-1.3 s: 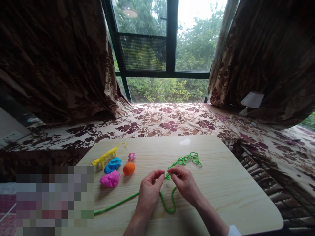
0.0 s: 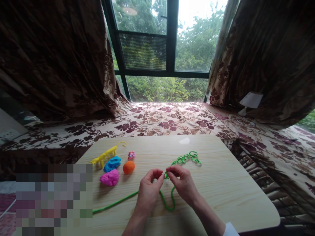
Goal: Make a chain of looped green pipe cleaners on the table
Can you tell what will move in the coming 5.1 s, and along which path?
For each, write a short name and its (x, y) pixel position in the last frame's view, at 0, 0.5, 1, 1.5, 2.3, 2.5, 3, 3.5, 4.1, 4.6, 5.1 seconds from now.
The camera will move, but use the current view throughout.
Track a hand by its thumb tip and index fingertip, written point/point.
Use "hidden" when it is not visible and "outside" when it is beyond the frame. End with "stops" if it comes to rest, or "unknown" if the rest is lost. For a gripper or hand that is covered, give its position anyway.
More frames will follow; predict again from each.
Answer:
green looped chain: (185, 158) (185, 158) (185, 158) (185, 158) (179, 160) (183, 147) (186, 152) stops
short green piece: hidden hidden hidden hidden hidden hidden hidden hidden hidden (184, 187) (181, 169)
left hand: (165, 176)/(163, 174) (165, 175)/(165, 174) (166, 179)/(168, 172) (165, 177)/(167, 176) (160, 168)/(161, 166) (163, 163)/(165, 158) (160, 192)/(164, 186) (169, 200)/(173, 201) (174, 202)/(177, 204) (176, 198)/(179, 182) (180, 182)/(182, 182)
right hand: (169, 173)/(166, 171) (168, 176)/(164, 175) (169, 176)/(165, 178) (171, 171)/(166, 172) (186, 160)/(183, 159) (188, 150)/(188, 152) (180, 191)/(174, 192) (188, 193)/(182, 190) (183, 198)/(181, 204) (192, 176)/(188, 177) (184, 175)/(181, 177)

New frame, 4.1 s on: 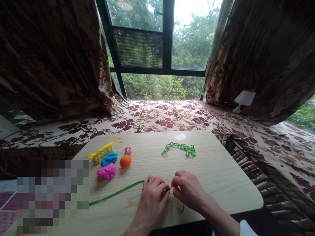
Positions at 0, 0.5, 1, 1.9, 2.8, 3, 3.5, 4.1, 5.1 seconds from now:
short green piece: hidden (177, 176) (175, 161) (167, 148) (165, 149) (164, 147) (163, 150) stops
left hand: (168, 191)/(171, 192) (170, 186)/(172, 172) (173, 172)/(176, 172) (163, 153)/(165, 153) (164, 152)/(164, 151) (162, 152)/(164, 150) stops
right hand: (176, 186)/(175, 192) (184, 166)/(181, 168) (177, 166)/(175, 168) (170, 145)/(167, 144) (166, 148)/(164, 147) (167, 147)/(165, 147) (166, 148)/(165, 147) (168, 149)/(165, 146) (165, 151)/(163, 151)

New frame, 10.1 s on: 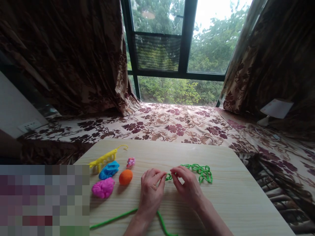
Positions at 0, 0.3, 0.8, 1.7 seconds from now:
long green strand: (131, 212) (131, 212) (131, 212) (107, 232)
left hand: (165, 177)/(168, 173) (163, 180)/(170, 174) (137, 223)/(145, 207) (144, 225)/(151, 217)
right hand: (174, 176)/(170, 174) (178, 178)/(170, 169) (176, 198)/(170, 194) (172, 201)/(168, 202)

